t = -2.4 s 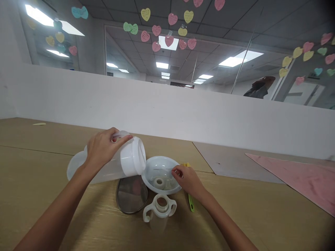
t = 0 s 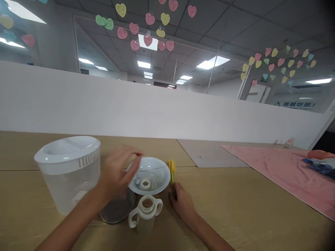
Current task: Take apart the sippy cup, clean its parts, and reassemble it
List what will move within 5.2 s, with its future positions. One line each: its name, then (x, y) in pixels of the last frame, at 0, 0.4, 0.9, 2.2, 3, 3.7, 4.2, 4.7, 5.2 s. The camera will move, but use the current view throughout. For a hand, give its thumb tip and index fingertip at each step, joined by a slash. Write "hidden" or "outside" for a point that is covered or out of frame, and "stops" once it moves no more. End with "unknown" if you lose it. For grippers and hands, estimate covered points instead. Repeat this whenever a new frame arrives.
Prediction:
yellow sponge brush with green handle: (172, 175) (173, 176) (176, 177) (178, 166) (158, 183) (166, 177) stops
weighted straw with round disc top: hidden hidden hidden (144, 163) (144, 163) (114, 181) (112, 184) stops
clear dome cap: (156, 183) (156, 183) hidden hidden hidden hidden hidden (145, 180) (144, 167)
right hand: (172, 192)/(171, 190) (174, 192)/(172, 193) (180, 191)/(177, 181) (182, 187)/(181, 173) (178, 197)/(167, 186) (178, 194)/(172, 185) (177, 193)/(171, 184) stops

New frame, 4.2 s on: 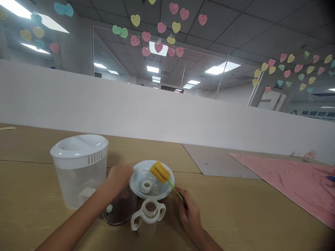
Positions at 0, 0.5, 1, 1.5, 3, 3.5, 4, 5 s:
clear dome cap: hidden (149, 184) (149, 170) (148, 168) (121, 193) (122, 187) (123, 182) (123, 182)
clear silicone spout: (155, 189) (155, 189) (155, 189) (155, 189) (155, 189) (155, 189) (151, 182) (142, 168)
left hand: (132, 176)/(133, 179) (150, 181)/(151, 179) (153, 172)/(155, 163) (153, 171)/(153, 153) (122, 192)/(129, 187) (127, 178)/(134, 172) unknown
right hand: (181, 200)/(175, 190) (181, 196)/(176, 188) (180, 198)/(175, 189) (182, 198)/(177, 189) (182, 196)/(178, 192) (182, 196)/(178, 193) (182, 197)/(178, 193) (182, 199)/(179, 202)

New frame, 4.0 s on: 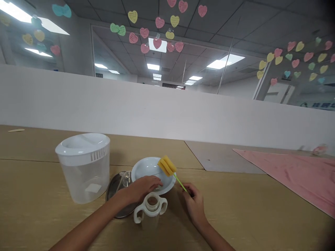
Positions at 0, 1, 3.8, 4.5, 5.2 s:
yellow sponge brush with green handle: (174, 175) (174, 180) (175, 179) (169, 187) (170, 187)
clear silicone spout: (153, 179) (144, 165) hidden hidden hidden
white screw collar ring: (148, 184) (148, 184) (149, 184) (154, 170) (137, 171)
right hand: (184, 193)/(180, 189) (184, 195)/(181, 197) (184, 195)/(180, 196) (183, 200)/(179, 203) (183, 198)/(180, 203)

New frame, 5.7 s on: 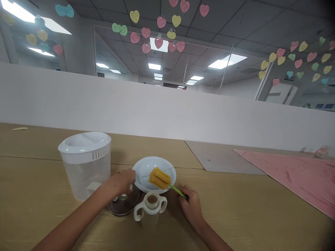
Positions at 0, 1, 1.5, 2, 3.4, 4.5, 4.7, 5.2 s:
yellow sponge brush with green handle: (169, 185) (168, 185) (168, 185) (168, 185) (166, 180) (162, 184) (163, 180) (168, 184)
sippy cup body with two white handles: (151, 209) (151, 209) (151, 209) (151, 209) (139, 166) (136, 164) (137, 164) (133, 160)
white screw collar ring: (127, 188) (126, 190) (126, 191) (126, 197) stops
left hand: (127, 192)/(133, 183) (123, 197)/(129, 186) (121, 198)/(127, 189) unknown
right hand: (183, 198)/(179, 200) (183, 198)/(179, 201) (183, 198)/(180, 201) (183, 198)/(179, 201) (179, 191)/(175, 189) (176, 193)/(173, 187) (177, 192)/(174, 186) (180, 194)/(176, 187)

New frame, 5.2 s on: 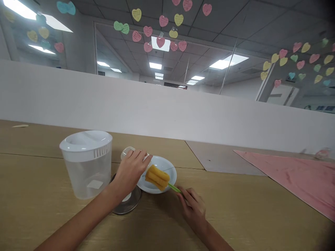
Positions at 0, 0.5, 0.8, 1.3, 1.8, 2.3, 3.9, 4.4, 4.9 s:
yellow sponge brush with green handle: (168, 184) (164, 183) (166, 183) (191, 168) (180, 180) (178, 185) hidden hidden hidden
sippy cup body with two white handles: (134, 160) (142, 169) (148, 167) (146, 164) (166, 199) (165, 226) (161, 228) stops
weighted straw with round disc top: (119, 184) (119, 184) (119, 184) (119, 184) (119, 184) (119, 184) hidden hidden (124, 165)
thin wire straw brush: (164, 170) (164, 170) (164, 170) (164, 170) (164, 170) (164, 170) (154, 168) (152, 167) (156, 161)
left hand: (138, 165)/(151, 158) (156, 172)/(160, 170) (160, 173)/(166, 171) (148, 167)/(155, 152) (168, 208)/(174, 180) (166, 242)/(175, 218) unknown
right hand: (180, 195)/(177, 187) (176, 194)/(173, 187) (176, 193)/(174, 187) (194, 181)/(193, 176) (185, 189)/(181, 184) (183, 194)/(181, 196) (160, 166)/(156, 167) (158, 164)/(154, 166) (160, 160)/(155, 152)

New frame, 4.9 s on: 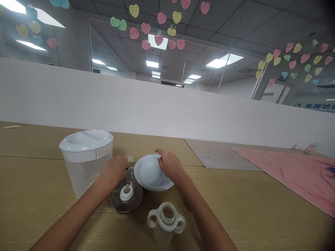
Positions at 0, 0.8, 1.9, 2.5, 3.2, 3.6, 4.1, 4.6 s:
weighted straw with round disc top: (126, 164) (152, 161) (153, 163) (154, 165) (155, 165) (158, 168) (160, 167) (156, 165)
thin wire straw brush: (159, 159) (177, 131) (169, 132) (161, 151) (165, 157) (168, 161) (154, 168) (159, 166)
left hand: (125, 167)/(126, 169) (157, 163)/(154, 173) (157, 162)/(154, 176) (156, 166)/(155, 175) (155, 169)/(156, 175) (157, 172)/(157, 180) (159, 171)/(158, 177) (158, 166)/(158, 172)
right hand: (161, 158)/(157, 150) (169, 142)/(165, 134) (164, 144)/(159, 139) (162, 151)/(159, 161) (163, 160)/(158, 170) (166, 154)/(163, 169) (173, 157)/(167, 172) (159, 153)/(157, 161)

